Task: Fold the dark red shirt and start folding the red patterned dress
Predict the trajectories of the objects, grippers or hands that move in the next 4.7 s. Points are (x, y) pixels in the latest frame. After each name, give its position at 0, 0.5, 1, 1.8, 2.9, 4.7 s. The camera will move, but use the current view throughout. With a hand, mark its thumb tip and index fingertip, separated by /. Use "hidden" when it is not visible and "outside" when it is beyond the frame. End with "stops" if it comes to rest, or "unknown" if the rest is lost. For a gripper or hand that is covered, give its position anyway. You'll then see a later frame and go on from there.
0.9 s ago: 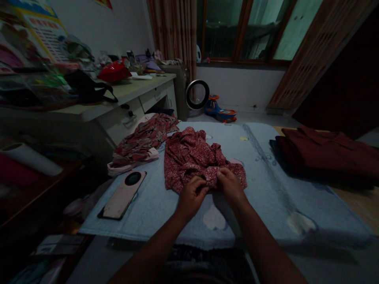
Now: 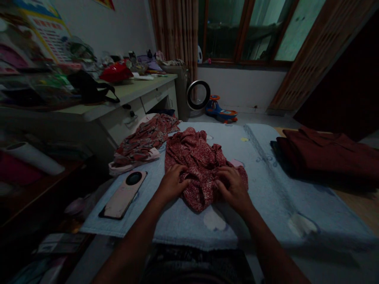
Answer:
red patterned dress: (200, 166) (200, 164) (199, 164) (200, 167) (226, 182) (213, 144)
left hand: (188, 179)/(188, 169) (184, 176)/(191, 164) (181, 173)/(184, 172) (176, 184)/(181, 168) (213, 184)/(218, 182) (194, 126)/(193, 114)
right hand: (219, 180)/(216, 175) (198, 177)/(194, 168) (209, 170)/(209, 164) (235, 183)/(228, 179) (263, 163)/(259, 161) (240, 130)/(243, 124)

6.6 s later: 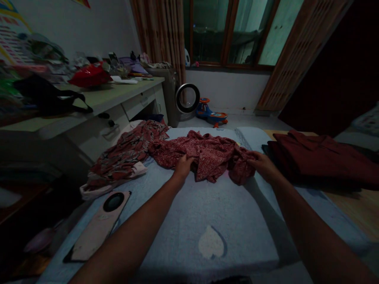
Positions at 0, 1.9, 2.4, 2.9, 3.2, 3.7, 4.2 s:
red patterned dress: (207, 155) (211, 156) (211, 156) (210, 162) (212, 171) (210, 169) (206, 165)
left hand: (195, 158)/(197, 156) (186, 150)/(184, 145) (202, 180)/(206, 178) (198, 202)/(201, 204) (187, 188)/(185, 179) (188, 180)/(195, 169) (193, 193)/(194, 185)
right hand: (246, 160)/(243, 156) (248, 154)/(248, 154) (226, 181)/(224, 177) (219, 189)/(214, 191) (220, 210)/(219, 210) (205, 213)/(203, 217) (236, 189)/(232, 185)

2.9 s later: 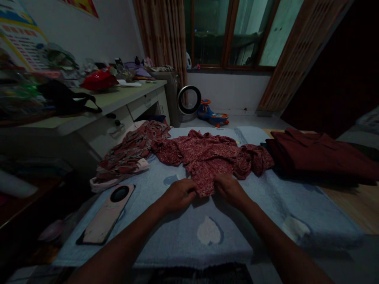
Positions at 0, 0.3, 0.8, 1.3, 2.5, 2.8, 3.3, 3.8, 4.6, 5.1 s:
red patterned dress: (208, 158) (210, 166) (209, 164) (205, 161) (204, 162) (201, 163) (201, 162) (201, 163) (202, 168) (201, 167)
left hand: (197, 193)/(200, 196) (187, 181)/(185, 174) (187, 174)/(194, 165) (192, 186)/(194, 179) (180, 201)/(189, 187) (202, 203)/(208, 202) (203, 197)/(205, 201) (198, 192)/(200, 195) (206, 205)/(208, 192) (207, 207)/(210, 203)
right hand: (217, 183)/(212, 185) (217, 202)/(216, 203) (203, 204)/(202, 208) (234, 184)/(230, 181) (234, 182)/(232, 176) (237, 176)/(234, 174) (256, 168)/(256, 164) (235, 182)/(233, 179) (236, 182)/(236, 178) (228, 202)/(223, 199)

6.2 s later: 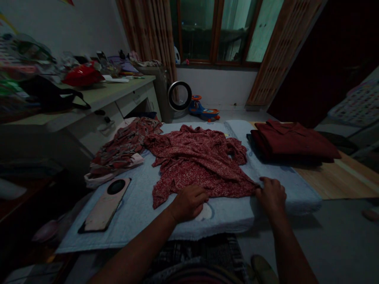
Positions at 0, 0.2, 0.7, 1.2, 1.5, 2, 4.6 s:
left hand: (202, 203)/(208, 201) (206, 199)/(209, 187) (202, 199)/(204, 200) (202, 195)/(205, 188) (170, 169)/(163, 164) (159, 169)/(164, 165) (177, 171)/(180, 160)
right hand: (259, 186)/(259, 179) (237, 181)/(235, 172) (230, 172)/(228, 173) (237, 174)/(238, 164) (234, 174)/(234, 165) (235, 173)/(232, 169) (225, 153)/(226, 149)

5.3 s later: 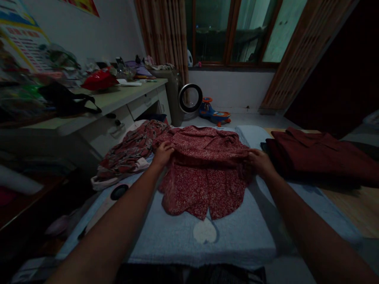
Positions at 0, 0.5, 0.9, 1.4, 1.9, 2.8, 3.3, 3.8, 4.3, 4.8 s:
left hand: (173, 150)/(173, 142) (188, 206)/(203, 197) (192, 204)/(199, 197) (198, 213)/(205, 210) (200, 213)/(205, 210) (206, 225)/(210, 223) (200, 221)/(206, 223) (209, 175)/(207, 175) (207, 172)/(207, 170) (178, 170)/(176, 164)
right hand: (248, 153)/(244, 152) (222, 214)/(217, 206) (223, 195)/(220, 198) (219, 200)/(217, 201) (220, 198)/(218, 203) (215, 212)/(210, 212) (213, 223)/(208, 223) (212, 224)/(209, 224) (210, 225)/(206, 223) (215, 222)/(208, 221)

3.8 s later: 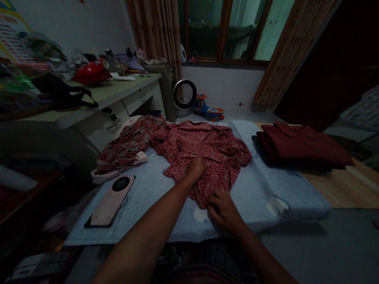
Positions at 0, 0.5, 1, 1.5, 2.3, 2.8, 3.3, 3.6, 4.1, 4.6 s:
red patterned dress: (203, 155) (204, 155) (204, 156) (201, 156) (198, 161) stops
left hand: (206, 165)/(204, 166) (204, 162)/(204, 161) (176, 162)/(174, 156) (162, 166)/(160, 167) (139, 188)/(139, 186) (199, 210)/(203, 205) (201, 208)/(204, 204) (201, 208)/(201, 208) stops
right hand: (211, 205)/(208, 206) (209, 207)/(205, 205) (213, 204)/(207, 204) (210, 206)/(206, 202) (205, 205)/(201, 206) (210, 203)/(207, 202) (206, 203)/(205, 205) (231, 173)/(230, 173) (247, 174)/(239, 168) (247, 171)/(246, 178)

